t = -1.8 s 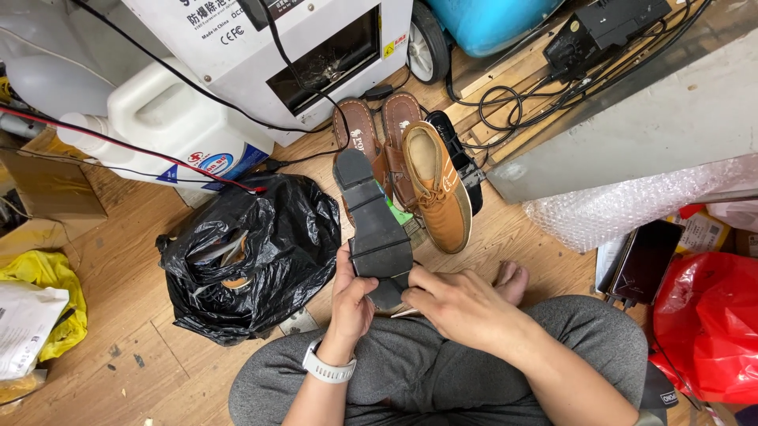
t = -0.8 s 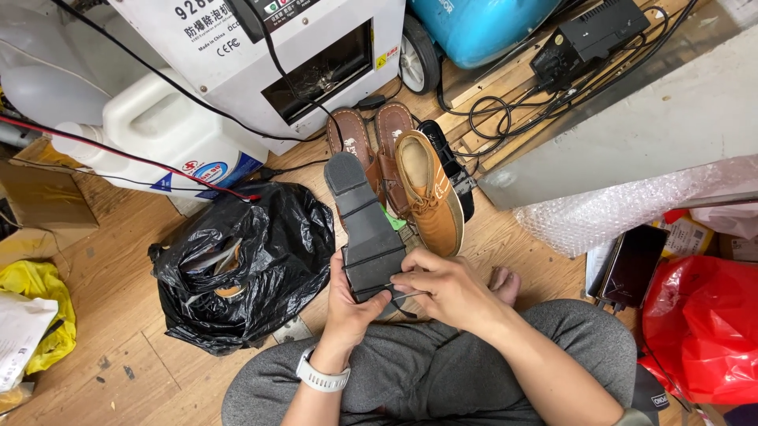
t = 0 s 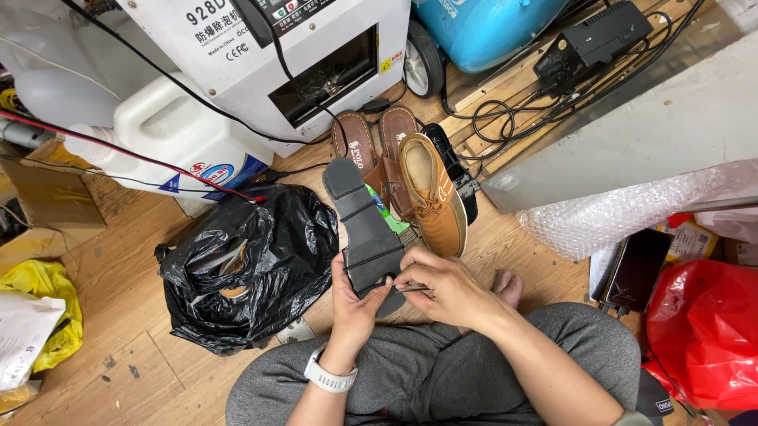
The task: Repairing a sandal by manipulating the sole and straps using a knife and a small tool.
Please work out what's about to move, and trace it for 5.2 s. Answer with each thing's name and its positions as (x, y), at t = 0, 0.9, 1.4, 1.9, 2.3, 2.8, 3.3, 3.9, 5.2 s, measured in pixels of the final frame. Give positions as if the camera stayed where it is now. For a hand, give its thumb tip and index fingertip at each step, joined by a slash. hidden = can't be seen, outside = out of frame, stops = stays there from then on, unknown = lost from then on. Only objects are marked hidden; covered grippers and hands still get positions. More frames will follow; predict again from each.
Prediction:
black sandal wrapped with bands: (368, 238) (381, 241) (388, 241) (385, 241) (383, 242) (383, 242) (385, 242) (381, 240) (370, 235)
metal tweezers: (415, 289) (407, 296) (410, 284) (411, 282) (412, 281) (409, 279) (420, 274) (413, 279) (405, 304)
left hand: (389, 282)/(361, 252) (380, 299)/(371, 251) (382, 300)/(377, 251) (383, 293)/(371, 251) (381, 294)/(369, 251) (382, 295)/(370, 252) (382, 296)/(372, 252) (381, 294)/(365, 250) (396, 300)/(361, 251)
right hand: (409, 294)/(402, 284) (417, 294)/(409, 280) (424, 256)/(414, 247) (461, 236)/(431, 225) (421, 271)/(406, 272) (425, 273)/(409, 276) (405, 279)/(410, 279) (406, 287)/(407, 290) (404, 288)/(410, 291)

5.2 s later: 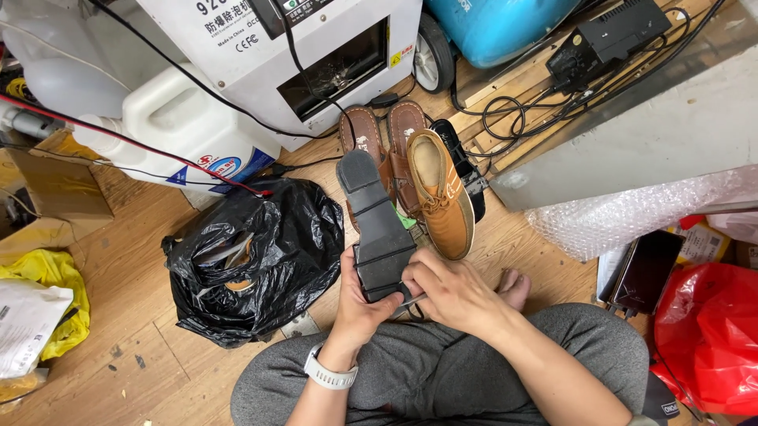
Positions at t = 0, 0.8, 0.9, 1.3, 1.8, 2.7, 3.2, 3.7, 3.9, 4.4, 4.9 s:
black sandal wrapped with bands: (379, 231) (378, 235) (380, 236) (384, 236) (389, 233) (387, 238) (434, 284) (483, 339) (481, 334) (475, 323) (475, 329)
metal tweezers: (413, 301) (423, 285) (424, 284) (425, 281) (434, 272) (447, 321) (482, 410) outside outside (514, 404) (517, 414)
left hand: (403, 297)/(370, 246) (399, 276)/(372, 250) (399, 278)/(372, 251) (402, 288)/(374, 248) (405, 294)/(380, 249) (395, 292)/(374, 243) (456, 365)/(427, 297) outside/(461, 343) (482, 417)/(460, 343) (482, 399)/(455, 332) (484, 407)/(453, 340)
right hand: (412, 285)/(418, 288) (417, 292)/(418, 288) (419, 292)/(416, 288) (422, 290)/(421, 287) (418, 277)/(409, 270) (439, 333)/(430, 332) (496, 413)/(466, 401) outside/(511, 414) (521, 421)/(513, 414) (511, 397)/(515, 401) (514, 408)/(520, 406)

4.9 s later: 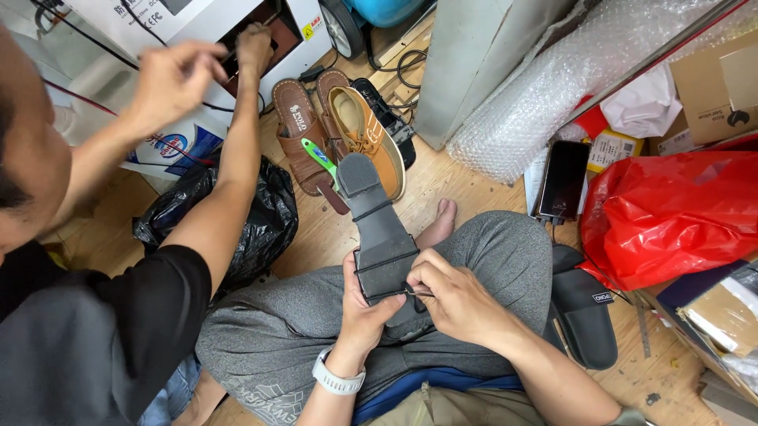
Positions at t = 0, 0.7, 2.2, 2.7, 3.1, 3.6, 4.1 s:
black sandal wrapped with bands: (380, 232) (390, 238) (375, 244) (369, 248) (356, 247) stops
metal tweezers: (420, 293) (428, 283) (416, 305) (413, 296) (411, 288) (398, 286) (389, 278)
left hand: (401, 300)/(370, 250) (402, 303)/(374, 251) (401, 304)/(368, 262) (385, 318)/(361, 262) (376, 304)/(349, 261) stops
right hand: (421, 292)/(418, 283) (420, 287)/(411, 278) (423, 302)/(413, 295) (409, 306)/(402, 296) (427, 291)/(423, 287) (416, 292)/(412, 280) (409, 271)/(398, 258)

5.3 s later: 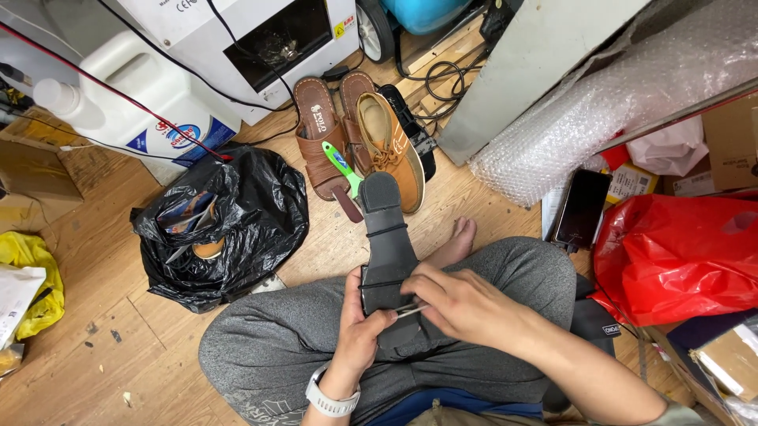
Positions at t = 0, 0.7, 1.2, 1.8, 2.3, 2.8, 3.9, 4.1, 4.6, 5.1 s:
black sandal wrapped with bands: (391, 254) (373, 207) (366, 207) (357, 213) (363, 219) (363, 225) (357, 226) (358, 225) (364, 222) (361, 230)
metal tweezers: (410, 310) (399, 266) (399, 269) (410, 316) (400, 294) (406, 302) (423, 250) (411, 274) (409, 269) (425, 255)
left hand: (388, 319)/(379, 267) (375, 274)/(362, 225) (375, 270)/(355, 225) (393, 281)/(350, 231) (392, 289)/(355, 234) (394, 277)/(360, 247) (389, 282)/(353, 249) (391, 283)/(355, 249) (384, 281)/(354, 245) (379, 282)/(352, 250)
right hand: (429, 309)/(409, 289) (407, 262)/(392, 248) (410, 251)/(413, 246) (407, 300)/(402, 286) (409, 273)/(402, 263) (409, 283)/(407, 274) (438, 248)/(439, 244) (411, 274)/(404, 251) (408, 271)/(399, 258) (435, 255)/(423, 252)

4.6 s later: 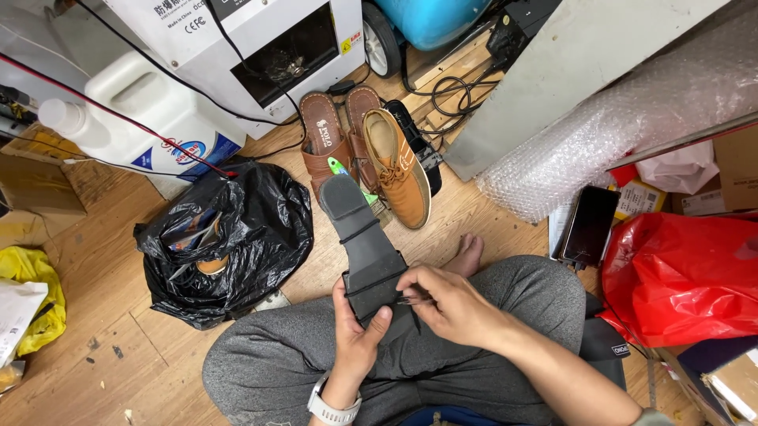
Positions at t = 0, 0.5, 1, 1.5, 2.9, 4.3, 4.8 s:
black sandal wrapped with bands: (368, 250) (365, 255) (361, 253) (368, 253) (350, 251) (365, 249) (365, 249)
metal tweezers: (415, 301) (431, 287) (423, 296) (429, 281) (432, 313) (429, 307) (408, 313)
right hand: (413, 302)/(405, 289) (441, 286)/(429, 284) (406, 308)/(405, 280) (407, 307)/(417, 297) (408, 308)/(397, 295) (426, 316)/(411, 314) (413, 304)/(403, 293)

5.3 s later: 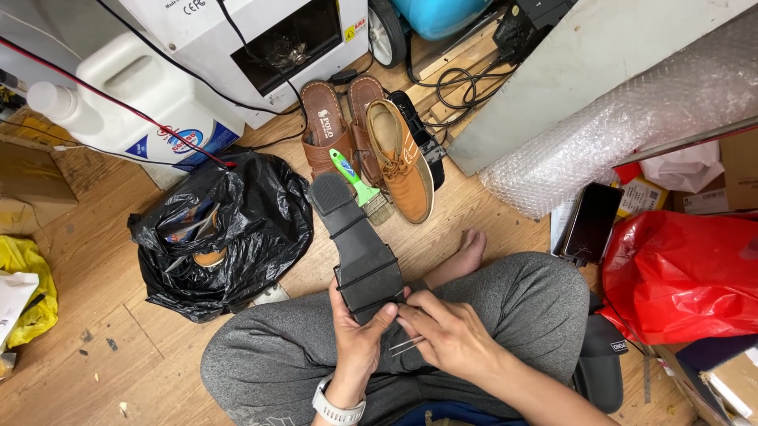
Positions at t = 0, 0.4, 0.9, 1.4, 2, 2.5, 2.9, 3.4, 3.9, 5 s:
metal tweezers: (406, 346) (418, 320) (413, 340) (414, 325) (427, 298) (409, 300) (416, 286) (407, 295) (406, 297) (418, 291)
right hand: (406, 321)/(399, 309) (416, 311)/(404, 301) (418, 310)/(407, 301) (413, 309)/(414, 300) (427, 305)/(430, 287) (422, 307)/(430, 305) (425, 286)/(436, 292) (419, 300)/(423, 303) (420, 301)/(430, 305) (409, 294)/(402, 286)

